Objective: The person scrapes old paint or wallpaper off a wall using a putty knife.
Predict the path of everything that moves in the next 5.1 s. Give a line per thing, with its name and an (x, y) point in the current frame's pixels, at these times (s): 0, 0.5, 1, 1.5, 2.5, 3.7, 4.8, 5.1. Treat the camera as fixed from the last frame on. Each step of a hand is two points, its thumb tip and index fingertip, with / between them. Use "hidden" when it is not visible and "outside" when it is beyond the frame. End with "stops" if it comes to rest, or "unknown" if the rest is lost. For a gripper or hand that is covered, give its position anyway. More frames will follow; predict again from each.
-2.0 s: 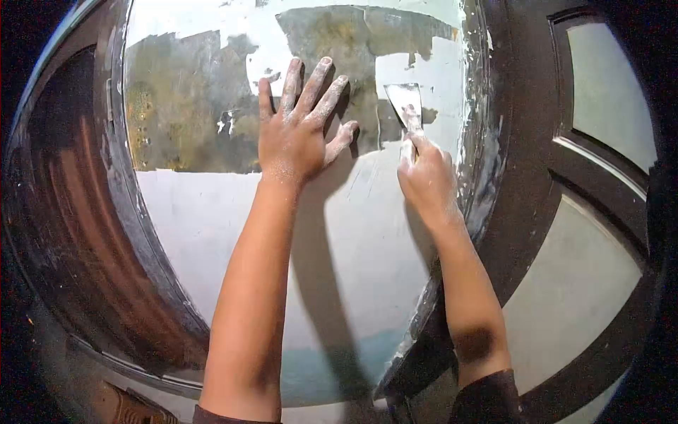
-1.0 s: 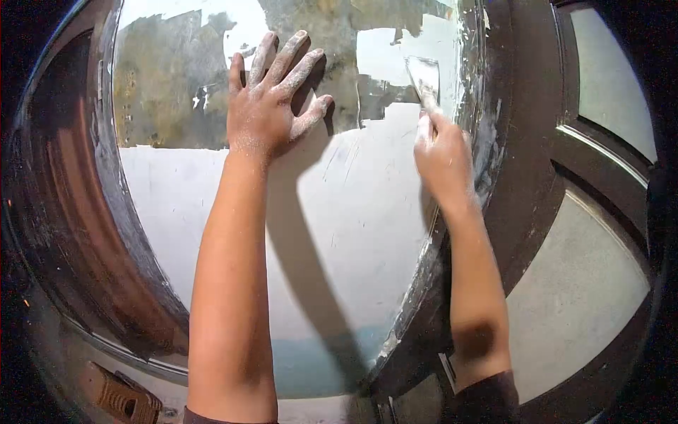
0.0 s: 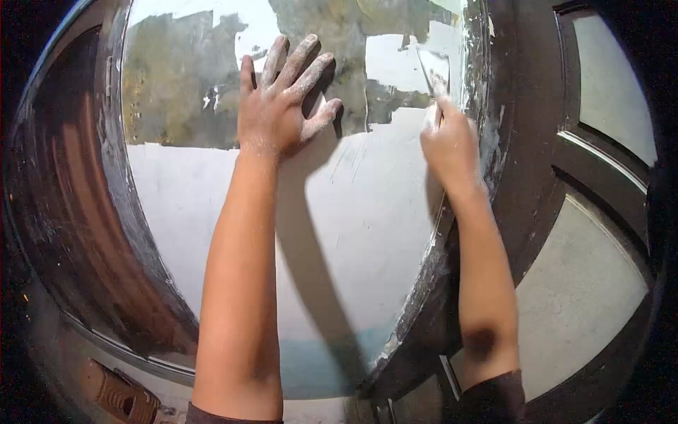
metal putty knife: (439, 83) (431, 75) (402, 83) (391, 94) (398, 94) (399, 73) (397, 101) (396, 105)
left hand: (335, 102)/(329, 56) (335, 103)/(330, 58) (325, 109)/(323, 59) (319, 116)/(322, 68) stops
right hand: (431, 107)/(433, 100) (417, 111)/(421, 95) (394, 118)/(399, 91) (385, 125)/(392, 92) (394, 124)/(396, 99) (395, 102)/(397, 77) (392, 136)/(396, 102) (390, 137)/(388, 129)

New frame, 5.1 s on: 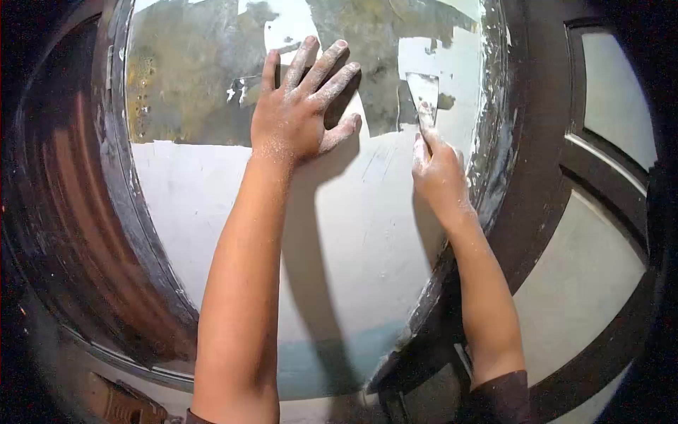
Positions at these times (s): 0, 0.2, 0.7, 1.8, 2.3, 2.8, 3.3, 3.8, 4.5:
metal putty knife: (425, 106) (425, 86) (425, 99) (426, 87) (423, 102) (423, 103) (425, 84) (427, 105) (431, 87)
right hand: (420, 137)/(415, 129) (421, 124)/(418, 99) (422, 131)/(418, 116) (419, 121)/(418, 97) (420, 132)/(421, 108) (415, 135)/(419, 100) (420, 117)/(417, 104) (424, 133)/(425, 104) (427, 119)/(427, 97)

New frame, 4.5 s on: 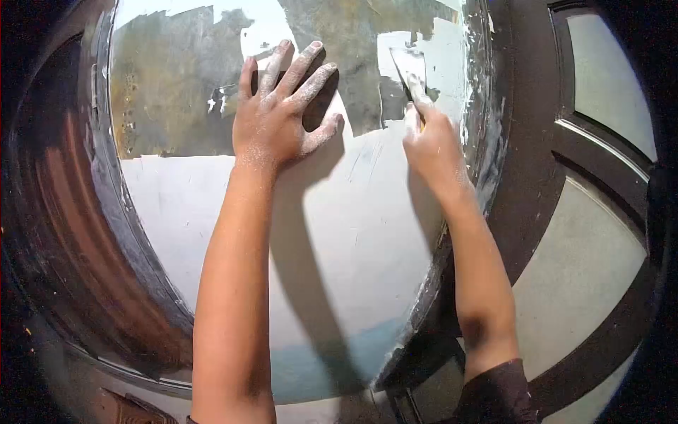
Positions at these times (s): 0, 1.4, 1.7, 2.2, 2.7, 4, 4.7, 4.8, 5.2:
metal putty knife: (413, 82) (414, 85) (411, 80) (406, 100) (404, 67) (413, 87) (440, 83) (443, 62) (443, 68)
right hand: (412, 114)/(410, 92) (412, 115)/(409, 100) (408, 109)/(405, 108) (406, 135)/(404, 101) (404, 98)/(400, 92) (414, 124)/(409, 108) (439, 108)/(434, 92) (441, 86)/(436, 74) (439, 96)/(437, 72)

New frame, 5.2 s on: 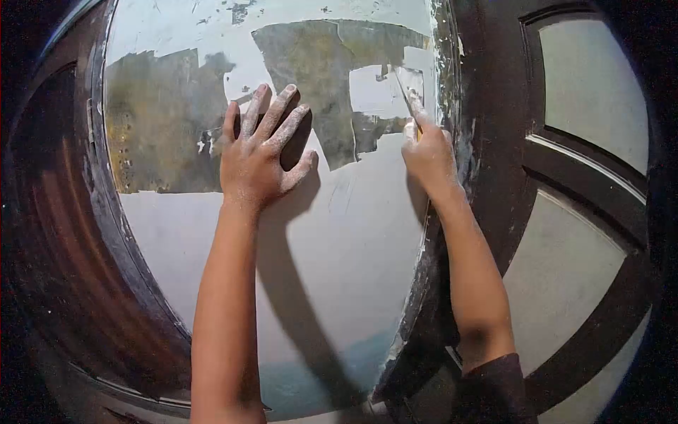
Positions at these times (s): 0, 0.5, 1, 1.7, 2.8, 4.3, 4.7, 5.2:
metal putty knife: (413, 96) (410, 124) (418, 85) (421, 77) (400, 117) (377, 117) stops
left hand: (308, 152)/(304, 109) (307, 152)/(304, 108) (307, 151)/(304, 108) (313, 150)/(316, 102) (308, 148)/(311, 103) stops
right hand: (409, 125)/(408, 101) (406, 152)/(405, 138) (413, 103)/(410, 90) (421, 102)/(417, 93) (399, 152)/(396, 138) (373, 157)/(373, 126) (376, 161)/(375, 144) (373, 152)/(372, 121)

